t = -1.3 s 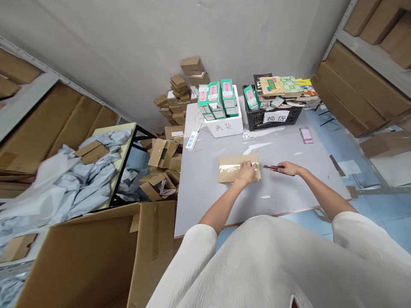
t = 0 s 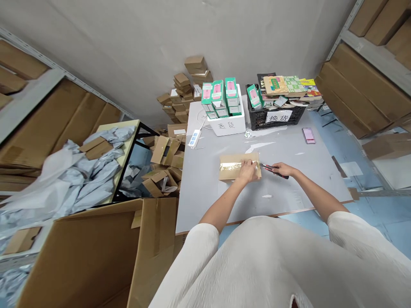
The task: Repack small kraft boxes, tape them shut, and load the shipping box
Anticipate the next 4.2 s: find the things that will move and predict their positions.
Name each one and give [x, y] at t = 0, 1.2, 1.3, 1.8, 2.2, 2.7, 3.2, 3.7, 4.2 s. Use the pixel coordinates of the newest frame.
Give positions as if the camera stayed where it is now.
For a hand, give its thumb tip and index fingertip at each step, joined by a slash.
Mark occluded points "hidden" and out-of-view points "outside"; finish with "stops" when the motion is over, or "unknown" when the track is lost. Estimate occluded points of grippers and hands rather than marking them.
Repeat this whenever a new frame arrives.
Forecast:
red and black utility knife: [273, 169] [269, 173] [270, 174] [271, 174] [274, 168] [268, 167] [266, 170] [278, 161] [248, 156]
left hand: [258, 179]/[256, 166] [258, 178]/[256, 165] [258, 178]/[256, 166] [256, 178]/[256, 165] [255, 178]/[256, 165] [248, 167]/[252, 155] [250, 165]/[251, 155] [250, 166]/[250, 157] [243, 181]/[240, 169]
right hand: [269, 172]/[272, 173] [266, 174]/[270, 176] [266, 175]/[270, 177] [266, 175]/[270, 177] [271, 169]/[274, 170] [268, 169]/[264, 167] [268, 173]/[263, 167] [280, 165]/[278, 158] [249, 160]/[248, 157]

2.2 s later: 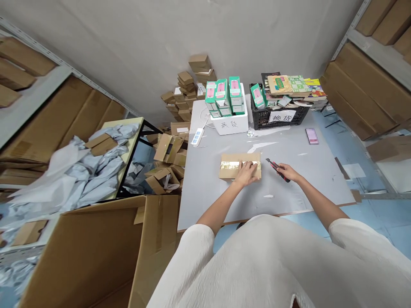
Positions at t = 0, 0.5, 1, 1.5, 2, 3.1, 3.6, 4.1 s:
red and black utility knife: [276, 169] [271, 167] [268, 170] [281, 161] [250, 156] [255, 153] [253, 153] [258, 163]
left hand: [257, 177]/[258, 165] [250, 166]/[254, 154] [252, 165]/[253, 154] [252, 165]/[252, 156] [245, 180]/[243, 168] [255, 168]/[245, 160] [244, 179]/[246, 162] [242, 179]/[243, 168]
right hand: [273, 169]/[276, 170] [270, 169]/[266, 166] [270, 172]/[265, 167] [282, 165]/[280, 158] [252, 159]/[251, 156] [254, 157]/[255, 155] [253, 156]/[255, 156] [256, 165]/[257, 165]

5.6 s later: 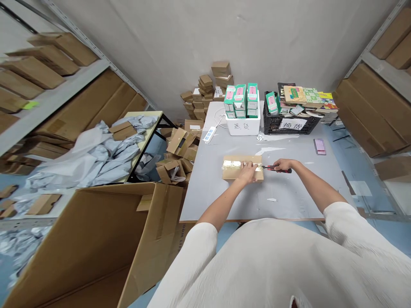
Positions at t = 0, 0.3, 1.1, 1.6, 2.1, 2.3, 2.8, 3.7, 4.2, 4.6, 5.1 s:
left hand: [255, 180]/[257, 169] [255, 179]/[257, 168] [252, 165]/[254, 154] [253, 165]/[255, 155] [253, 165]/[254, 155] [253, 166]/[254, 155] [247, 173]/[250, 165] [232, 172]/[228, 162] [233, 172]/[225, 162] [233, 174]/[235, 166] [233, 174]/[236, 170]
right hand: [271, 172]/[274, 172] [271, 175]/[275, 175] [271, 171]/[268, 167] [272, 170]/[270, 165] [277, 168]/[275, 163] [279, 168]/[278, 163] [282, 175]/[284, 174] [261, 166]/[260, 157] [260, 159]/[260, 157] [262, 150]/[262, 149] [261, 158]/[258, 155]

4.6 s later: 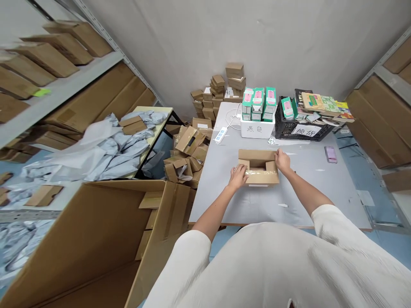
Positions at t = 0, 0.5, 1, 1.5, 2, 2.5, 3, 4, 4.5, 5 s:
left hand: [246, 176]/[248, 168] [246, 176]/[249, 172] [244, 175]/[248, 172] [250, 192]/[258, 178] [244, 189]/[244, 169] [245, 188]/[247, 160] [245, 187]/[246, 159] stops
right hand: [276, 154]/[275, 153] [274, 162]/[271, 158] [273, 163]/[271, 159] [267, 170]/[270, 158] [263, 173]/[270, 158] [267, 174]/[271, 158] [287, 170]/[291, 159] [254, 174]/[257, 172] [247, 185]/[243, 182] [247, 182]/[244, 182]

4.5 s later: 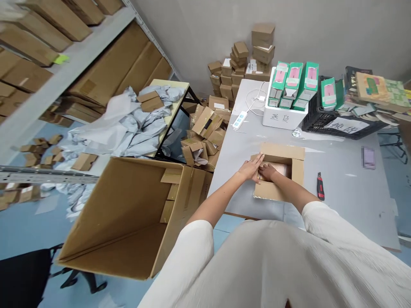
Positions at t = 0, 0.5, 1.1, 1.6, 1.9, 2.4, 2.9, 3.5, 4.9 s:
small kraft box: [279, 172] [278, 172] [279, 173] [278, 173] [280, 172] [284, 182] stops
yellow flat packet: hidden hidden hidden hidden [279, 165] [284, 139] [279, 147] [284, 148] [303, 142]
white foam wrap: [276, 170] [276, 170] [277, 171] [274, 173] [280, 161] [294, 143] [281, 157] [284, 161] [278, 165]
left hand: [261, 184]/[264, 154] [261, 184]/[264, 154] [261, 185]/[263, 154] [261, 183]/[263, 154] [262, 180]/[263, 152] [260, 153]/[258, 145] [277, 155]/[272, 148] [274, 150]/[270, 154] [269, 158]/[263, 164]
right hand: [262, 178]/[258, 173] [263, 175]/[259, 174] [268, 177]/[263, 175] [273, 173]/[267, 172] [289, 160]/[285, 158] [300, 146]/[301, 142] [292, 161]/[289, 155] [297, 160]/[293, 156] [313, 155]/[309, 151]

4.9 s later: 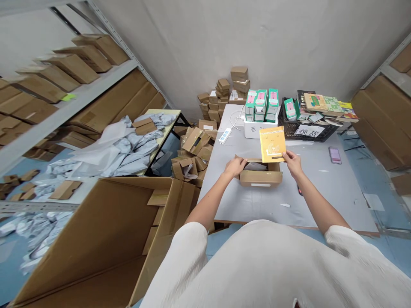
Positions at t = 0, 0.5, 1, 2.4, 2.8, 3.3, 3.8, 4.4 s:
yellow flat packet: [273, 144] [264, 148] [263, 152] [257, 150] [253, 155] [257, 154] [276, 152] [323, 139]
left hand: [249, 161]/[244, 166] [251, 154]/[249, 145] [253, 157]/[252, 151] [259, 154]/[258, 152] [248, 156]/[247, 154] [250, 156]/[251, 152] [266, 163]/[266, 153] [314, 155]/[313, 145]
right hand: [282, 152]/[280, 151] [274, 156]/[272, 154] [269, 159]/[271, 159] [259, 163]/[256, 161] [264, 165]/[262, 157] [266, 163]/[268, 162] [284, 162]/[284, 160] [334, 149]/[329, 147]

